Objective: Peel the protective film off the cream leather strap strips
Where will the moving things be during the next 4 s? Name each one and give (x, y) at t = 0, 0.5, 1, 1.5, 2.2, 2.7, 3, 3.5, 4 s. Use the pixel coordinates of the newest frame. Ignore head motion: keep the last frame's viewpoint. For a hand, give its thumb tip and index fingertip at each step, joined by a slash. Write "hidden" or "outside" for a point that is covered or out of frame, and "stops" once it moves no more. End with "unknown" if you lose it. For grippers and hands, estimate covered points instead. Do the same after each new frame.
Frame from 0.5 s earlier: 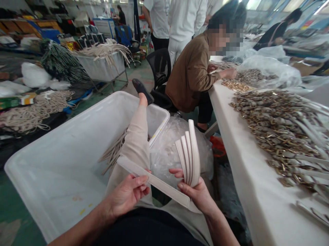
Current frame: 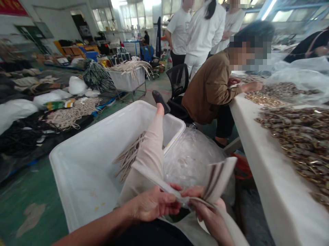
bunch of cream leather strips: (216, 186) (204, 181) (226, 173) (242, 172) (220, 203) (220, 208) (220, 211) (220, 214) (241, 223)
single cream leather strip: (162, 184) (136, 178) (192, 196) (197, 193) (83, 151) (111, 173) (121, 173) hidden hidden
clear plastic film sleeve: hidden hidden hidden hidden (191, 191) (191, 191) (191, 191) (191, 191) (187, 201)
left hand: (173, 190)/(176, 186) (136, 149)/(139, 146) (193, 197)/(191, 202) (191, 200)/(187, 211) (79, 135)/(84, 124) (111, 155)/(111, 153) (124, 151)/(125, 152) (157, 132)/(159, 131) (191, 200)/(187, 202)
right hand: (191, 198)/(186, 199) (194, 200)/(185, 204) (207, 182)/(195, 173) (219, 181)/(207, 179) (178, 115)/(172, 117) unknown

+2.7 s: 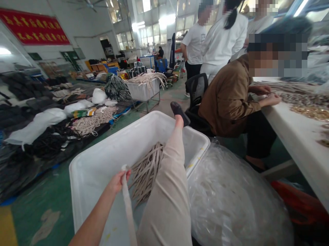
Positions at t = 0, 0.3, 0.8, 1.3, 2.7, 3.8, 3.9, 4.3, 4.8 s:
single cream leather strip: (126, 195) (137, 195) hidden hidden hidden hidden hidden hidden hidden
clear plastic film sleeve: (228, 238) (228, 238) (228, 238) outside outside (241, 239) (229, 220) (233, 211) (229, 211)
left hand: (127, 171)/(127, 170) (140, 167)/(141, 168) (179, 150)/(181, 150) outside outside/(253, 243) outside (240, 229)/(229, 224) (244, 218)/(233, 215) (240, 221)/(229, 215)

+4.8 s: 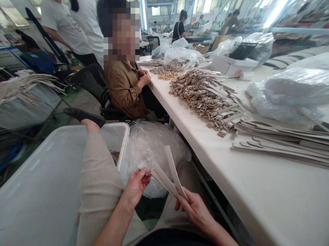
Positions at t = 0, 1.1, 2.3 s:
bunch of cream leather strips: (171, 179) (163, 199) (162, 197)
left hand: (148, 169)/(144, 170) (143, 167)/(140, 170) (149, 174)/(148, 176)
right hand: (176, 195)/(171, 198) (174, 209)/(180, 222) (173, 205)/(178, 220)

